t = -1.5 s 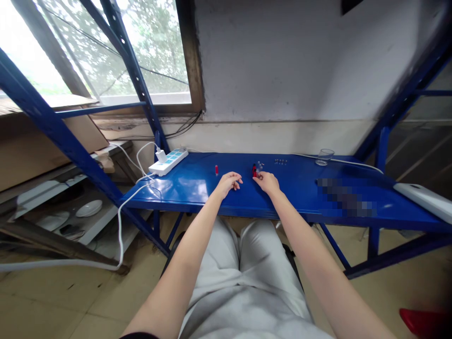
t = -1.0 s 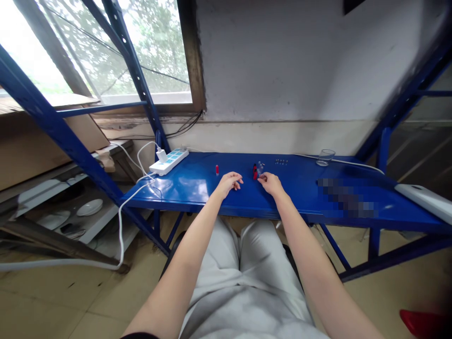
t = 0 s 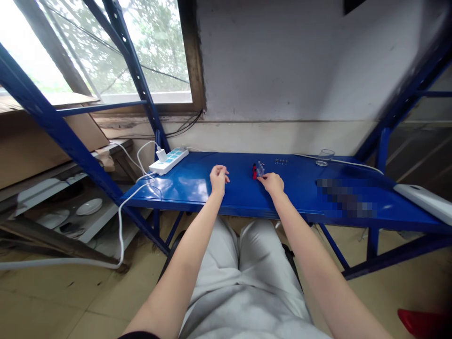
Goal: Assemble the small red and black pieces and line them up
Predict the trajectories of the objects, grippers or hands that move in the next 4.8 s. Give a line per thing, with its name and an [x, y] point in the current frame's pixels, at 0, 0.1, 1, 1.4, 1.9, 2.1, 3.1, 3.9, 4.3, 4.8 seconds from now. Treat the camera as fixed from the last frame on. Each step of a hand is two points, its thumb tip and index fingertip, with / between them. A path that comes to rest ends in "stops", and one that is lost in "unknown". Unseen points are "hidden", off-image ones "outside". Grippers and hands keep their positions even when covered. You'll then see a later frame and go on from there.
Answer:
small red connector piece: [217, 168] [217, 168] [218, 167] [221, 167] [237, 172] [237, 172] [236, 171] [234, 176] stops
left hand: [226, 169]/[225, 169] [216, 167]/[212, 165] [218, 166]/[215, 165] [226, 166]/[224, 167] [240, 174]/[241, 170] [240, 174]/[242, 171] [240, 173]/[241, 170] [239, 177]/[238, 175] [240, 181]/[238, 183] [241, 183]/[238, 183]
right hand: [258, 177]/[261, 179] [259, 178]/[261, 179] [269, 174]/[267, 174] [259, 174]/[257, 173] [245, 179]/[244, 179] [244, 180]/[244, 181] [244, 180]/[244, 177] [246, 182]/[246, 181] stops

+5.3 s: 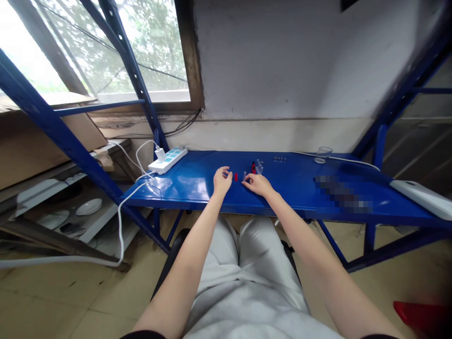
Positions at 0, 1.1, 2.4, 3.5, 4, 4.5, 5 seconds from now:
small red connector piece: [236, 177] [230, 173] [231, 170] [230, 172] [232, 173] [218, 165] [212, 168]
left hand: [231, 173]/[230, 168] [230, 173]/[230, 170] [228, 170]/[228, 167] [234, 173]/[234, 175] [236, 175]/[234, 177] [222, 169]/[219, 171] [213, 173]/[212, 175]
right hand: [243, 182]/[246, 182] [243, 180]/[244, 180] [240, 177]/[241, 175] [236, 176]/[237, 175] stops

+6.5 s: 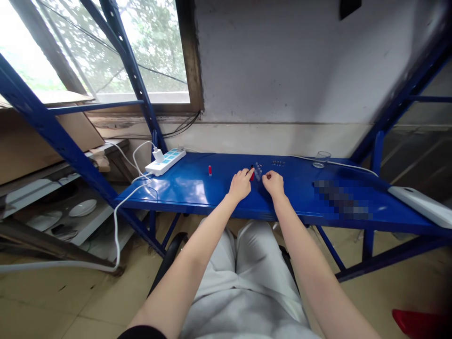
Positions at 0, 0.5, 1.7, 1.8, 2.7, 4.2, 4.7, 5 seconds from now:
small red connector piece: [252, 176] [252, 172] [251, 174] [251, 174] [250, 173] [247, 177] [224, 168] [217, 170]
left hand: [247, 181]/[255, 170] [248, 182]/[254, 175] [248, 175]/[250, 174] [247, 175]/[249, 174] [247, 175]/[250, 166] [245, 174]/[245, 174] [225, 163]/[224, 163] [217, 166]/[217, 166]
right hand: [266, 177]/[264, 179] [259, 181]/[261, 182] [257, 181]/[258, 183] [256, 181]/[257, 184] [255, 182]/[256, 183] [249, 181]/[250, 182] stops

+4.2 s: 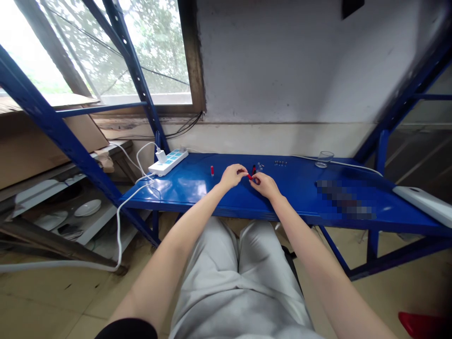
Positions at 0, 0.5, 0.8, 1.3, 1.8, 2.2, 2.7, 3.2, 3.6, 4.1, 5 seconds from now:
small red connector piece: [249, 177] [226, 168] [219, 170] stops
small black connector piece: hidden hidden hidden hidden hidden hidden [254, 167] [254, 167] [252, 170] [249, 173] [248, 173]
left hand: [247, 173]/[247, 174] [227, 163]/[226, 163] [219, 167]/[219, 167] [217, 167]/[216, 167] [217, 167]/[216, 167] [218, 167]/[216, 167] [218, 167]/[216, 167] [235, 163]/[236, 160] [253, 178]/[257, 168] [249, 176]/[250, 175] [245, 176]/[245, 175]
right hand: [251, 181]/[252, 182] [250, 180]/[251, 182] [250, 180]/[252, 184] [250, 180]/[252, 184] [250, 180]/[253, 184] [250, 180]/[253, 184] [250, 180]/[253, 184] [267, 173]/[265, 179] [266, 177]/[265, 178] [261, 179]/[261, 179] [256, 179]/[256, 182]

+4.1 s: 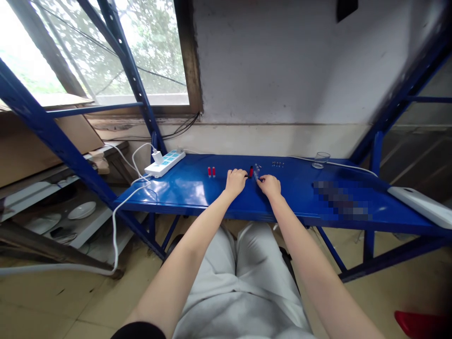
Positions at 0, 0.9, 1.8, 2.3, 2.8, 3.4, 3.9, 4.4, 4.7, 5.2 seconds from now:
small black connector piece: [246, 174] [245, 175] [249, 176] [246, 177] [244, 179] [240, 170] [219, 171] stops
left hand: [246, 177]/[248, 176] [242, 177]/[242, 176] [247, 182]/[253, 171] [245, 178]/[248, 174] [243, 179]/[245, 177] [239, 168]/[239, 167] [218, 168]/[219, 168] stops
right hand: [258, 180]/[259, 180] [253, 180]/[254, 183] [253, 179]/[254, 181] [253, 179]/[253, 180] [251, 181]/[252, 184] [248, 181]/[247, 179] [248, 181]/[248, 185] stops

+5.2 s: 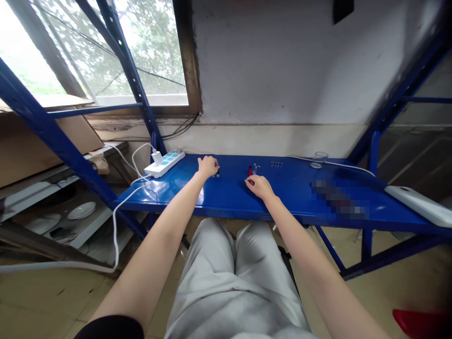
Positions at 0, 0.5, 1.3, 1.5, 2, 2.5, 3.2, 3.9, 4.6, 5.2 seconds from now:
small red connector piece: [250, 172] [250, 172] [250, 172] [250, 172] [250, 172] [246, 173] [244, 176] [241, 174] [239, 173] [248, 176]
left hand: [218, 167]/[217, 167] [218, 167]/[218, 167] [223, 164]/[223, 160] [235, 164]/[239, 159] [248, 178]/[251, 165] [246, 174]/[247, 174] [242, 176]/[241, 176] [238, 176]/[237, 175] [237, 175]/[237, 170] [245, 178]/[245, 175]
right hand: [246, 180]/[247, 184] [246, 180]/[247, 185] [247, 180]/[248, 184] [255, 177]/[253, 180] [259, 177]/[257, 177] [252, 180]/[252, 178] [251, 179]/[250, 175] [254, 174]/[252, 177] stops

